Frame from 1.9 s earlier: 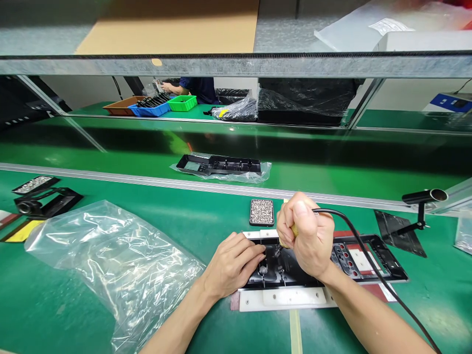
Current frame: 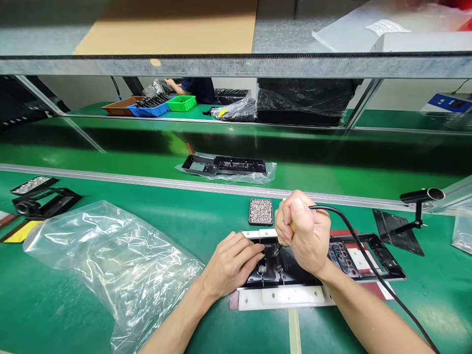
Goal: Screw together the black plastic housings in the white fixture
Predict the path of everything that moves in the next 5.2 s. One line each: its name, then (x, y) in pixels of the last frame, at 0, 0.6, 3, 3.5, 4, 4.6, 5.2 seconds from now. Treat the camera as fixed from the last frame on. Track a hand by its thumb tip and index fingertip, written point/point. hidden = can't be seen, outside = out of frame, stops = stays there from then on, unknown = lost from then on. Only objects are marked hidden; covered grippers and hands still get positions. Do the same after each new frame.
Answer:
yellow corded electric screwdriver: (292, 227) (292, 227) hidden (301, 224) (306, 225) (303, 226) (302, 229)

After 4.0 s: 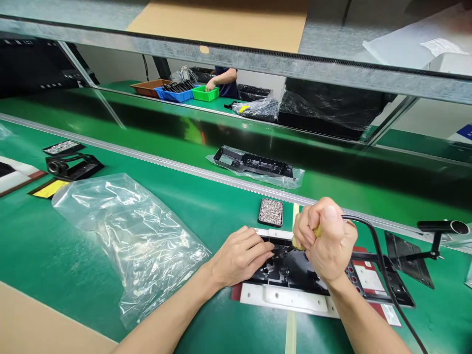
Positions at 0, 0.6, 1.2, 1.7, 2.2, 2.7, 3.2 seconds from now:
right hand: (324, 202)/(317, 230) (323, 202)/(315, 233) (319, 205)/(311, 234) stops

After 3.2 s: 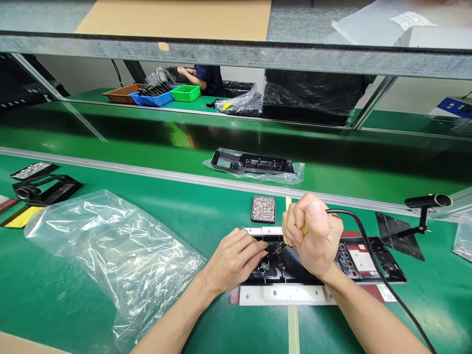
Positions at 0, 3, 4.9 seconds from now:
left hand: (263, 250)/(267, 248) (251, 251)/(258, 247) unknown

